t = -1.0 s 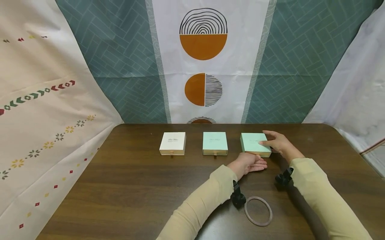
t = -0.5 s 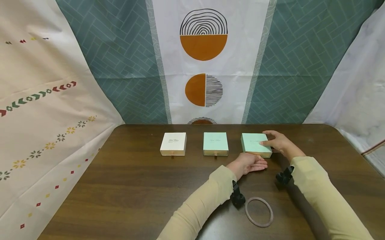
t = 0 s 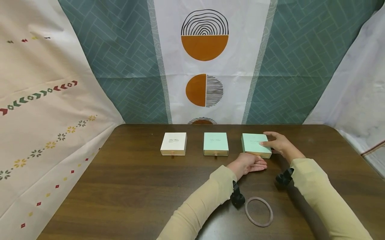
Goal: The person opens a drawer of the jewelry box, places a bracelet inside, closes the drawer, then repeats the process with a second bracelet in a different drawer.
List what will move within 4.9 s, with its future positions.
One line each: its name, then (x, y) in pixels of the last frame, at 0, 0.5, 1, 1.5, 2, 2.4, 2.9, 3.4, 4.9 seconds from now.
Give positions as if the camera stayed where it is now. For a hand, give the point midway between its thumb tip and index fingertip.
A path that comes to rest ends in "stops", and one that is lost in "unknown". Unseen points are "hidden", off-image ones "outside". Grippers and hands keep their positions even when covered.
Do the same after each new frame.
left hand: (262, 159) (263, 161) (263, 162) (263, 163) (263, 164) (263, 165) (263, 166) (263, 168) (265, 170)

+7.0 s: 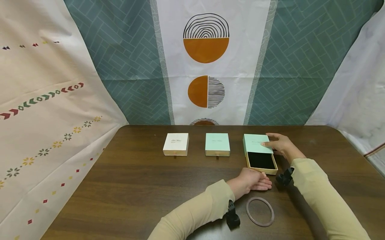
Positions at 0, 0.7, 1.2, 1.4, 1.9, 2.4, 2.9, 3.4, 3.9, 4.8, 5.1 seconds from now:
left hand: (267, 179) (268, 181) (268, 182) (268, 182) (268, 184) (266, 186) (268, 187) (265, 193) (262, 193) (258, 194) (256, 196)

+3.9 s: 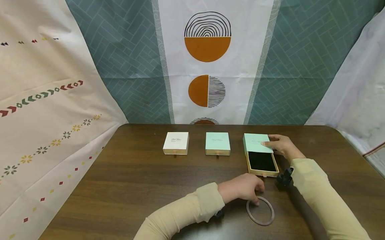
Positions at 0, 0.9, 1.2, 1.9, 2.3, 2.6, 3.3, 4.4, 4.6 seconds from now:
left hand: (260, 200) (256, 201) stops

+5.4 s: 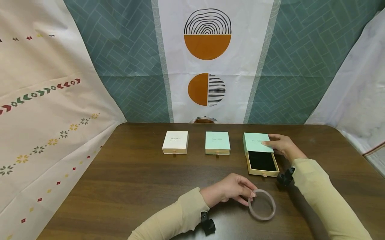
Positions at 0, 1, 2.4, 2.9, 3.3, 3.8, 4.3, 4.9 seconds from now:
pale pink bangle bracelet: (262, 205) (259, 189) (255, 167) (257, 163) (257, 160) (260, 158) (262, 158) (263, 159)
left hand: (256, 195) (251, 180) (246, 161) (247, 157) (248, 154) (252, 151) (254, 152) (256, 153)

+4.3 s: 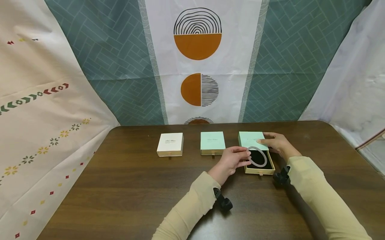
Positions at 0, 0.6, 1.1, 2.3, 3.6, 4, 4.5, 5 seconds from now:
left hand: (249, 151) (251, 152) (252, 152) (250, 151) (254, 152) (259, 155) (264, 169) (265, 178)

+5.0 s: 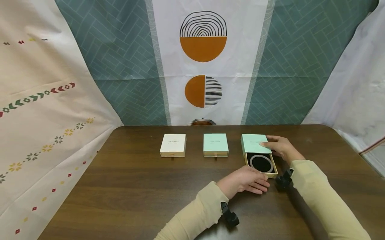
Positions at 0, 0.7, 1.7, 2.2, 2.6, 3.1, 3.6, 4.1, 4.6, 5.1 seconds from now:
left hand: (268, 180) (267, 182) (266, 181) (267, 180) (268, 180) (268, 178) (269, 178) (269, 176) (268, 172) unknown

